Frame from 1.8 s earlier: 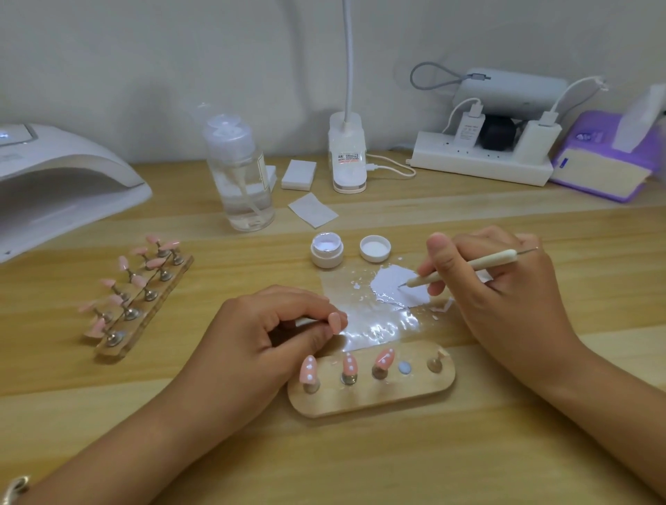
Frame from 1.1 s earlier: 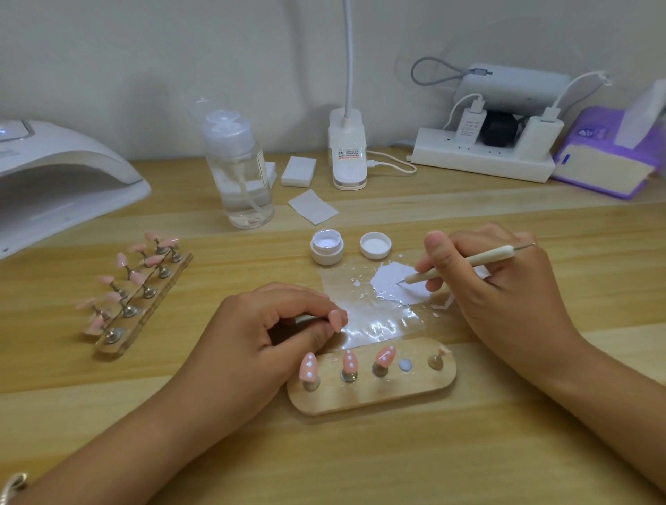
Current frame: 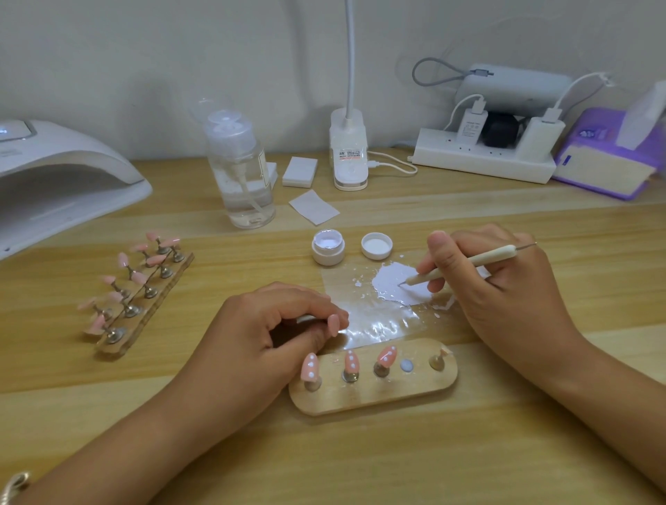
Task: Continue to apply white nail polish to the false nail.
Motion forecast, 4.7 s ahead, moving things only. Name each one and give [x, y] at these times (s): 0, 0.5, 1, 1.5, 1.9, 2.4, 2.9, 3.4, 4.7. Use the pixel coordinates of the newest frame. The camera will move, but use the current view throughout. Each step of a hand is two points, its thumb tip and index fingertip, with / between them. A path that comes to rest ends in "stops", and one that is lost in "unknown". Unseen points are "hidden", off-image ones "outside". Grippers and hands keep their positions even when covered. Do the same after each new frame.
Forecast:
white dotting tool: [467, 263] [466, 263] [478, 257] [490, 264] [445, 215] [411, 223] [409, 230] [413, 229] [415, 217]
pink false nail: [333, 325] [333, 326] [336, 322] [333, 302] [329, 296] [332, 296] [332, 298] [333, 299] [324, 291]
left hand: [329, 330]/[347, 327] [328, 332]/[346, 329] [333, 331]/[349, 327] [335, 312]/[343, 309] [333, 300]/[345, 296] [328, 297]/[345, 295] [329, 300]/[349, 297] [331, 300]/[348, 297] [330, 299]/[339, 296]
right hand: [432, 230]/[419, 276] [436, 229]/[421, 276] [451, 220]/[423, 259] [417, 239]/[411, 267] [327, 211]/[355, 257] [323, 202]/[344, 261] [319, 215]/[343, 269] [318, 221]/[345, 272] [369, 194]/[388, 256]

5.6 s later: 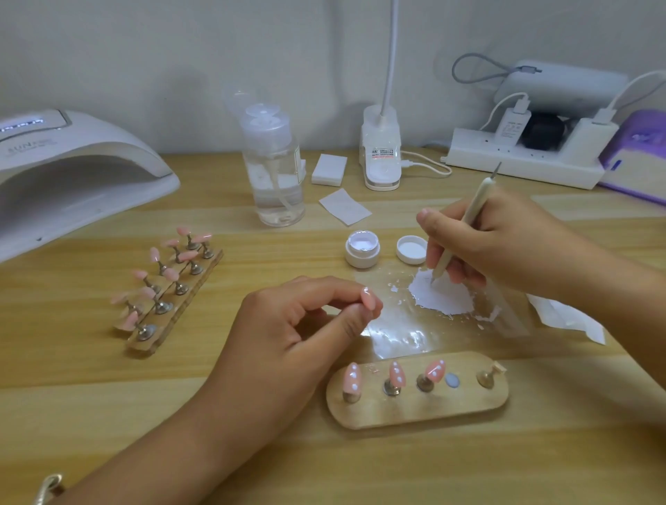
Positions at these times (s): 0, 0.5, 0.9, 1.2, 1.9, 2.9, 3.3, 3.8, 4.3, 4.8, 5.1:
white dotting tool: [465, 222] [466, 220] [461, 222] [461, 221] [497, 242] [481, 243] [483, 240] [527, 191] [483, 210] [468, 226] [468, 225]
pink false nail: [368, 298] [369, 299] [370, 300] [369, 299] [379, 306] [382, 307] [381, 306] [381, 310] [378, 310] [369, 311] [370, 312]
left hand: [371, 311]/[383, 311] [375, 310]/[383, 310] [369, 311]/[381, 311] [369, 311]/[381, 311] [372, 310]/[387, 308] [376, 308]/[398, 307] [374, 307]/[396, 306] [374, 314]/[389, 309] [369, 310]/[387, 310] [370, 315]/[386, 320] [371, 317]/[384, 319]
right hand: [417, 204]/[428, 265] [417, 204]/[431, 264] [414, 206]/[427, 267] [417, 204]/[429, 265] [382, 220]/[411, 272] [372, 227]/[398, 280] [376, 226]/[402, 280] [444, 132]/[463, 205] [418, 215]/[444, 259] [407, 240]/[443, 272] [409, 239]/[442, 270]

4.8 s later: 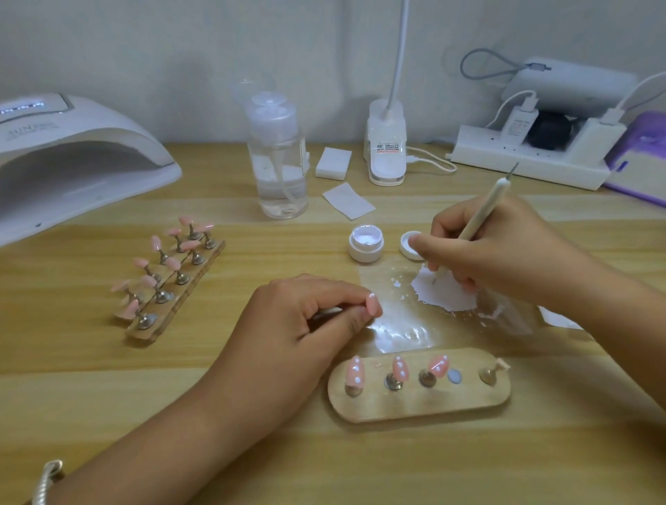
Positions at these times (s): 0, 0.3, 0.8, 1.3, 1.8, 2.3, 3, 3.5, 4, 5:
white dotting tool: [475, 222] [474, 221] [474, 221] [543, 177] [524, 238] [519, 237] [519, 234] [518, 235] [555, 183] [479, 218]
pink false nail: [374, 305] [374, 306] [375, 307] [376, 295] [386, 299] [386, 298] [387, 298] [386, 298] [383, 296] [380, 310]
left hand: [374, 309]/[390, 314] [375, 310]/[388, 313] [379, 309]/[389, 312] [372, 306]/[388, 304] [379, 304]/[394, 302] [381, 302]/[396, 301] [379, 303]/[394, 302] [381, 304]/[396, 302] [376, 301]/[389, 295] [379, 313]/[393, 307]
right hand: [412, 235]/[448, 268] [414, 234]/[447, 266] [415, 237]/[452, 270] [476, 107]/[454, 212] [390, 217]/[421, 277] [390, 219]/[419, 278] [396, 214]/[424, 275] [390, 220]/[417, 280] [451, 135]/[485, 211] [421, 216]/[440, 264]

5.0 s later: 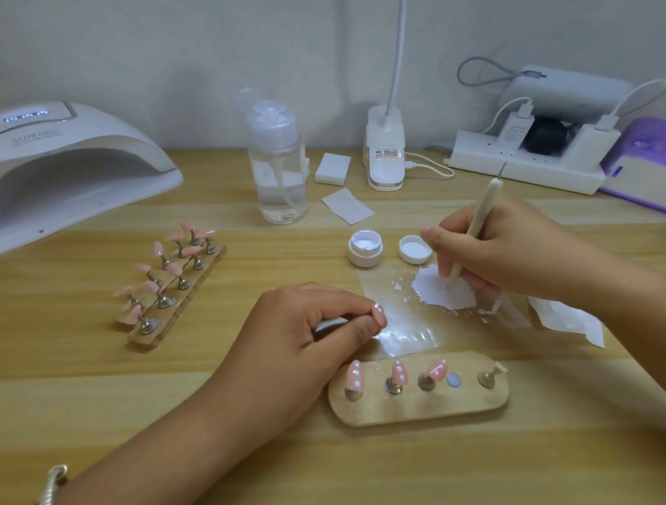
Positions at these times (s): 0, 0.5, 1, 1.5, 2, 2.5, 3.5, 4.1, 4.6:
white dotting tool: [477, 224] [474, 219] [465, 227] [511, 193] [522, 243] [518, 250] [514, 244] stops
right hand: [419, 221]/[438, 268] [422, 212]/[446, 263] [410, 218]/[430, 272] [461, 156]/[446, 224] [395, 218]/[432, 280] [393, 236]/[418, 291] [402, 225]/[429, 286] [393, 235]/[416, 290] [389, 234]/[417, 289]

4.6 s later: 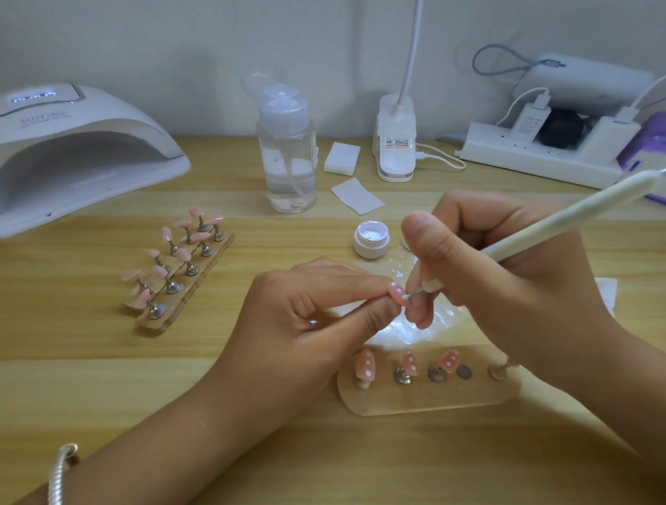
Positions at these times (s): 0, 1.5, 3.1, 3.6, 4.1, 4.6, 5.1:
white dotting tool: [536, 233] [635, 293] [634, 303] [620, 297] [634, 307] outside outside
pink false nail: [399, 294] [382, 279] [451, 300] [442, 288] stops
small white wipe: [607, 292] [577, 298] [469, 282] [458, 296] [501, 294] [542, 303] [506, 311]
left hand: [392, 299]/[407, 300] [387, 294]/[404, 288] [466, 306]/[486, 301] [457, 297]/[482, 293] [455, 296]/[482, 296] [460, 292]/[475, 296] [448, 297]/[468, 293]
right hand: [407, 221]/[433, 278] [561, 322]/[566, 295] [468, 298]/[479, 264] [476, 295]/[478, 281] [486, 296]/[504, 286] [485, 307]/[503, 289] [477, 303]/[480, 279]

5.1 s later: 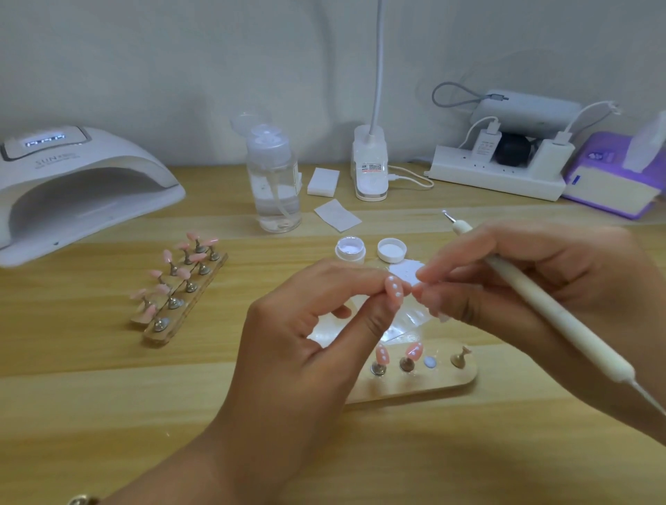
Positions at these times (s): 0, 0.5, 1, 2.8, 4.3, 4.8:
white dotting tool: [541, 301] [545, 281] [550, 286] [541, 307] hidden hidden
pink false nail: [394, 288] [390, 286] [394, 289] [402, 302] [401, 299] [413, 309]
small white wipe: [442, 302] [459, 286] [452, 298] [461, 311] hidden hidden
left hand: [399, 294]/[415, 290] [396, 292]/[412, 286] [397, 295]/[415, 289] [402, 307]/[426, 303] [403, 308]/[388, 291] [411, 313]/[402, 307]
right hand: [418, 296]/[419, 277] [431, 287]/[444, 251] [422, 302]/[472, 262] [414, 322]/[477, 326] unknown

